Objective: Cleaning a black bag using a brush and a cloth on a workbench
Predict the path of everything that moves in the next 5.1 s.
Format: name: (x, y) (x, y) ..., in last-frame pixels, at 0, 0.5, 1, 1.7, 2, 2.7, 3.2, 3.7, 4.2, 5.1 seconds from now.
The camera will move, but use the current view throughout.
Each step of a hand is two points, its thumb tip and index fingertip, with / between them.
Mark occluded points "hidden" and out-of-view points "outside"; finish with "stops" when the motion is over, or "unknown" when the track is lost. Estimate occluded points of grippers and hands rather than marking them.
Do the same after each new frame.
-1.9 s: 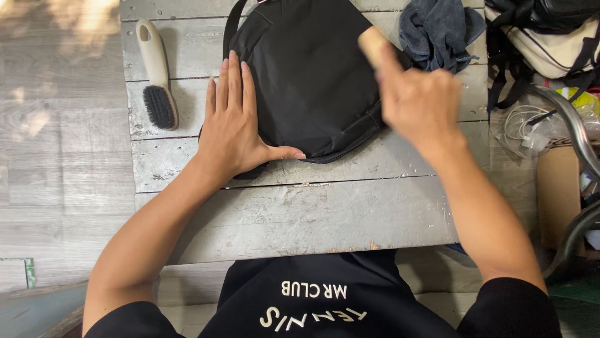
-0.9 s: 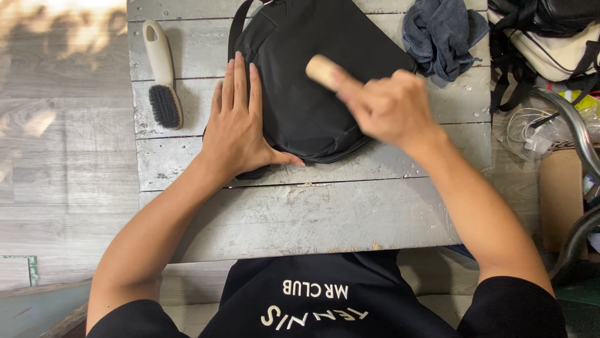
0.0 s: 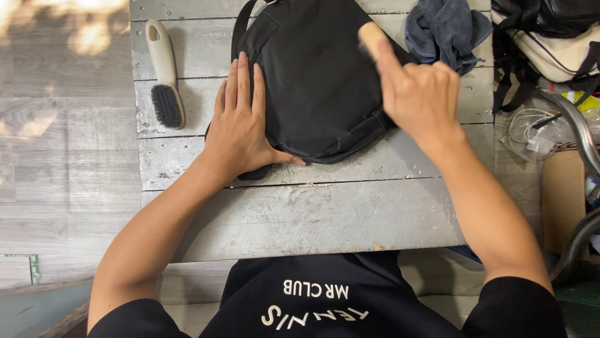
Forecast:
black backpack: (322, 79) (321, 78) (323, 77) (323, 78) (324, 78) (323, 79) (322, 78) (327, 83) (334, 88) (335, 88)
wooden-handled brush: (381, 49) (397, 55) (370, 104) (405, 71) (346, 117) (363, 99) (379, 80) (404, 63) (405, 65) (391, 72)
left hand: (305, 169)/(258, 68) (304, 168)/(257, 68) (305, 167)/(258, 67) (304, 168)/(258, 68) (304, 167)/(258, 67) (303, 166)/(258, 67) (302, 168)/(258, 65) (302, 180)/(268, 75) (305, 180)/(272, 79) (301, 178)/(273, 77)
right hand: (383, 63)/(379, 37) (406, 73)/(396, 42) (387, 121)/(375, 100) (409, 93)/(410, 64) (366, 128)/(353, 110) (370, 120)/(365, 93) (386, 104)/(382, 75) (404, 88)/(403, 58) (408, 87)/(407, 53) (391, 96)/(384, 77)

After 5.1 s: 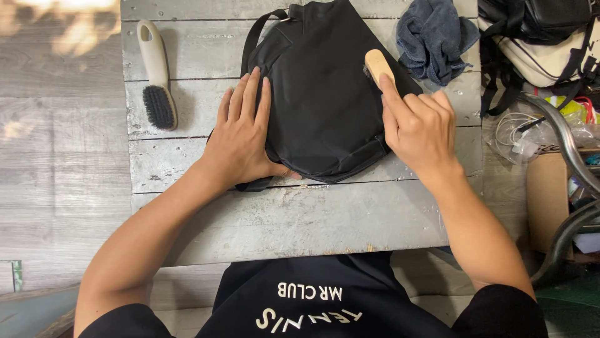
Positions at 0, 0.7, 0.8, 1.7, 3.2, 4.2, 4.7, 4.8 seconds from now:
black backpack: (328, 92) (331, 92) (331, 92) (336, 100) stops
wooden-handled brush: (383, 77) (326, 115) (383, 69) (372, 67) (312, 78) (300, 95) (297, 138) (306, 125)
left hand: (295, 181)/(267, 81) (296, 182)/(266, 80) (300, 181)/(267, 81) (303, 188)/(277, 92) (301, 185)/(259, 91) (306, 187)/(244, 98) stops
right hand: (383, 100)/(377, 81) (346, 129)/(323, 112) (390, 86)/(376, 63) (389, 87)/(369, 56) (332, 94)/(309, 70) (322, 108)/(298, 93) (325, 141)/(294, 133) (329, 139)/(305, 123)

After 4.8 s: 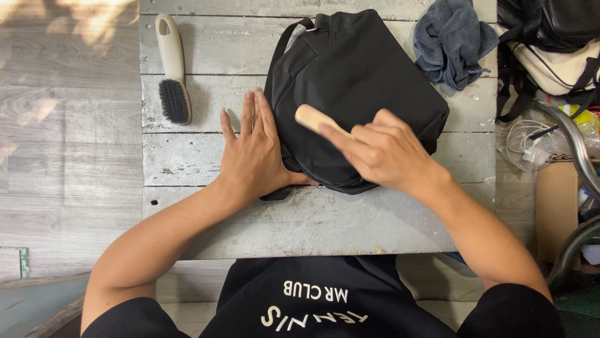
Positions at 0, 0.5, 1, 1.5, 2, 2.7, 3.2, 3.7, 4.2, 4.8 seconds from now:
wooden-handled brush: (322, 124) (330, 157) (333, 139) (319, 141) (327, 110) (377, 68) (352, 91) (318, 127) (331, 106) (349, 96)
right hand: (344, 139)/(322, 122) (355, 165)/(331, 155) (363, 144)/(336, 135) (342, 150)/(319, 138) (346, 127)/(330, 110) (384, 93)/(376, 63) (361, 108)/(347, 85) (342, 137)/(320, 123) (349, 124)/(334, 107) (359, 113)/(350, 89)

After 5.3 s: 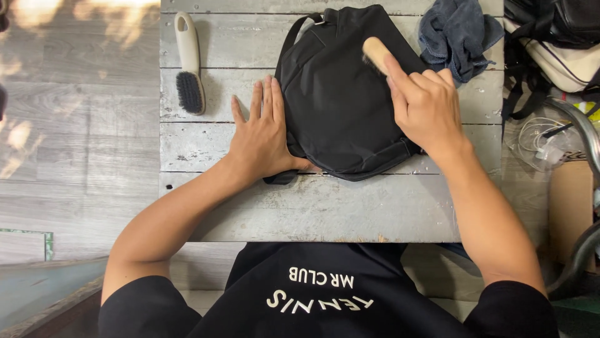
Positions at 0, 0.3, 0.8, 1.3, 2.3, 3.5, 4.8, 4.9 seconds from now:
wooden-handled brush: (383, 61) (345, 95) (364, 77) (387, 58) (325, 115) (341, 76) (329, 86) (370, 49)
right hand: (396, 81)/(385, 58) (361, 108)/(349, 92) (374, 93)/(365, 70) (397, 82)/(389, 56) (348, 127)/(324, 110) (355, 101)/(342, 75) (346, 103)/(336, 81) (374, 73)/(373, 43)

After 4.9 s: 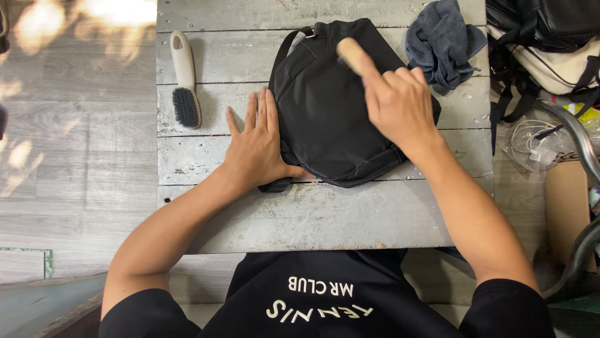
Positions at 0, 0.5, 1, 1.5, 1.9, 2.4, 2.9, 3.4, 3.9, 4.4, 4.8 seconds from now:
wooden-handled brush: (359, 61) (332, 77) (310, 118) (307, 143) (297, 110) (239, 85) (251, 86) stops
blue-grey cloth: (443, 44) (443, 44) (443, 44) (443, 44) (443, 44) (433, 36) (422, 46) (346, 58) (335, 47) (357, 53) (354, 130)
left hand: (310, 182)/(270, 92) (310, 180)/(269, 92) (312, 179)/(270, 92) (322, 187)/(281, 77) (276, 114)/(282, 101) (250, 84)/(229, 94) (280, 93)/(262, 72) (322, 171)/(283, 82) (323, 173)/(272, 79) (323, 175)/(276, 80) (321, 182)/(277, 82)
right hand: (364, 83)/(361, 55) (341, 99)/(332, 72) (324, 131)/(305, 110) (322, 151)/(306, 139) (377, 112)/(392, 74) (410, 63)/(442, 17) (419, 64)/(433, 35) (356, 86)/(347, 65) (348, 73)/(331, 52) (371, 80)/(356, 61) (371, 146)/(356, 135)

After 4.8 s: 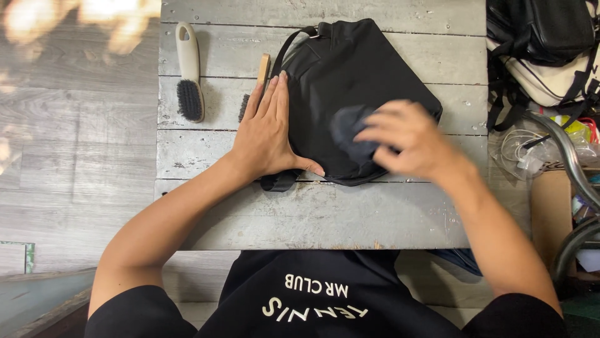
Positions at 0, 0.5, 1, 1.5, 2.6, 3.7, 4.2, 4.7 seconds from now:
black backpack: (353, 101) (356, 100) (356, 101) (358, 99) (354, 102) (356, 99) (355, 99) (347, 78)
wooden-handled brush: (258, 84) (258, 84) (258, 84) (258, 84) (258, 84) (257, 85) (268, 66) (259, 60)
blue-grey cloth: (358, 131) (373, 134) (376, 123) (344, 99) (377, 38) (461, 47) stops
left hand: (325, 181)/(285, 80) (324, 183)/(286, 78) (324, 182)/(286, 79) (324, 182)/(289, 80) (322, 184)/(288, 79) (253, 98)/(240, 97) (264, 80)/(262, 80) (263, 72)/(244, 88)
right hand: (374, 148)/(360, 137) (391, 145)/(378, 141) (397, 127)/(378, 126) (362, 109)/(344, 101) (387, 57)/(375, 43) (406, 91)/(411, 71) (391, 168)/(344, 130) (392, 110)/(362, 108)

